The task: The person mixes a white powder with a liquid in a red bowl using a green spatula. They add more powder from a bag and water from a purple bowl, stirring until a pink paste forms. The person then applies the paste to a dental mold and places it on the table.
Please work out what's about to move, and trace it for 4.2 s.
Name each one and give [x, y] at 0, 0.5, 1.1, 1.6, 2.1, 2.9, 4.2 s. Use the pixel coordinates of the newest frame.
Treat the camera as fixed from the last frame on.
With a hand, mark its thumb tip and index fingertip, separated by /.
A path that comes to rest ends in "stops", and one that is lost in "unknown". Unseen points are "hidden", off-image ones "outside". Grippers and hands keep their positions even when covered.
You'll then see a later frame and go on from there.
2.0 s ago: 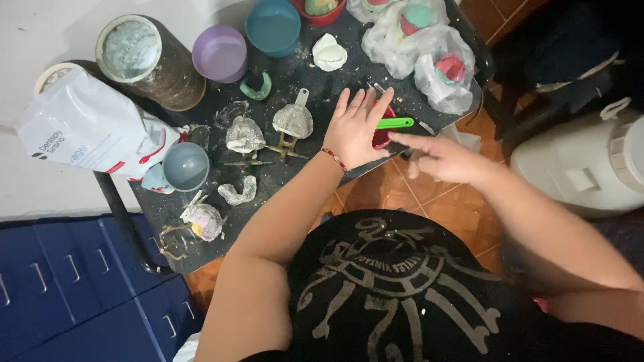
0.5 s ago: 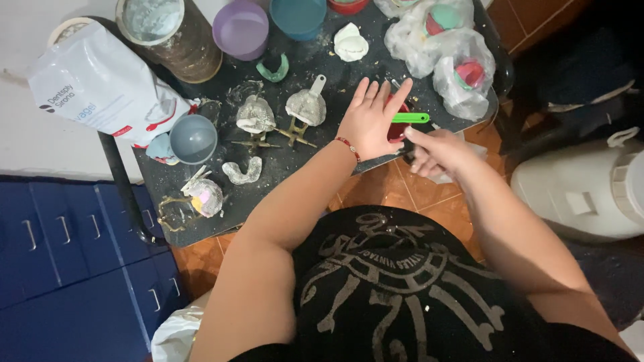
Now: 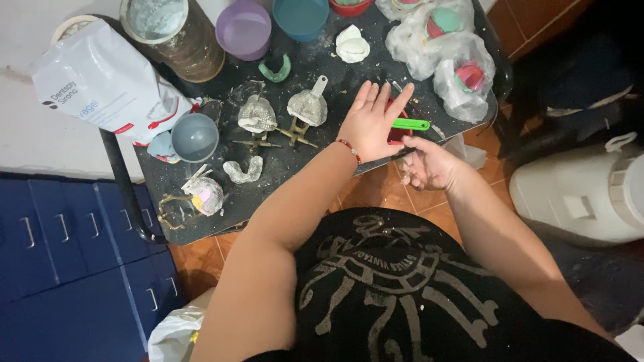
green spatula: [410, 124] [410, 124] [410, 124] [392, 119] [409, 116] [391, 120] [413, 131]
left hand: [401, 146]/[409, 84] [400, 146]/[408, 82] [401, 148]/[407, 81] [375, 148]/[363, 72] [388, 144]/[405, 84] [358, 155]/[314, 84] [402, 151]/[397, 83]
right hand: [406, 139]/[405, 164] [412, 120]/[403, 164] [434, 138]/[425, 160] [469, 123]/[428, 112] [402, 158]/[396, 151] [418, 132]/[410, 119] [433, 149]/[427, 149]

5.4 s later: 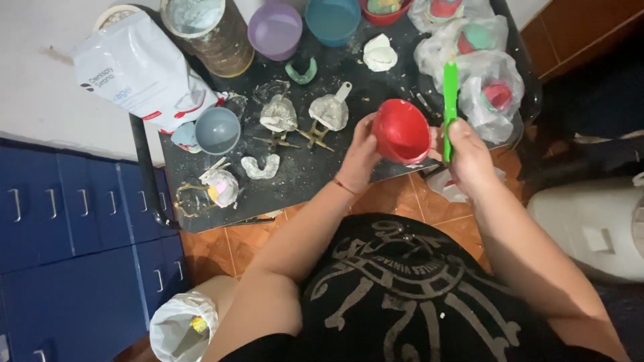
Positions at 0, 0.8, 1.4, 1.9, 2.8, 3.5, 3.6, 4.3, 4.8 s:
red mixing bowl: [401, 132] [435, 132] [480, 134] [502, 141] [512, 142] [619, 147] outside [629, 158] [619, 163]
green spatula: [450, 109] [441, 141] [462, 128] [453, 160] [457, 156] [458, 164] [458, 167] [486, 191] [538, 199]
left hand: [376, 133]/[378, 112] [409, 112]/[429, 111] [432, 124]/[459, 98] [451, 113]/[469, 103] [463, 119]/[473, 100] [464, 136]/[494, 94] [468, 137]/[501, 91] [509, 101]/[519, 113] [518, 121]/[519, 120]
right hand: [445, 123]/[436, 133] [473, 144]/[466, 137] [488, 166]/[485, 152] [481, 188]/[473, 180] [488, 181]/[483, 169] [453, 192]/[455, 174] [461, 200]/[458, 181] [505, 208]/[506, 191] [553, 224]/[555, 204]

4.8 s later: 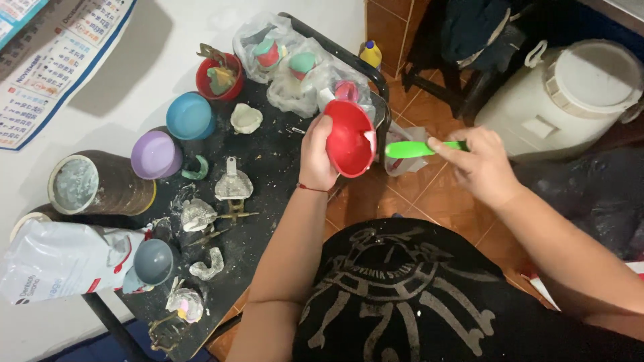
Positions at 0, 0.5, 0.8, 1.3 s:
red mixing bowl: [348, 138] [364, 121] [355, 109] [326, 151]
green spatula: [423, 149] [384, 155] [431, 123] [419, 116]
left hand: [338, 117]/[344, 114] [357, 106]/[348, 84] [338, 116]/[329, 95] [296, 158]/[302, 134]
right hand: [449, 159]/[434, 146] [397, 176]/[391, 167] [447, 149]/[436, 143] [435, 123]/[431, 120]

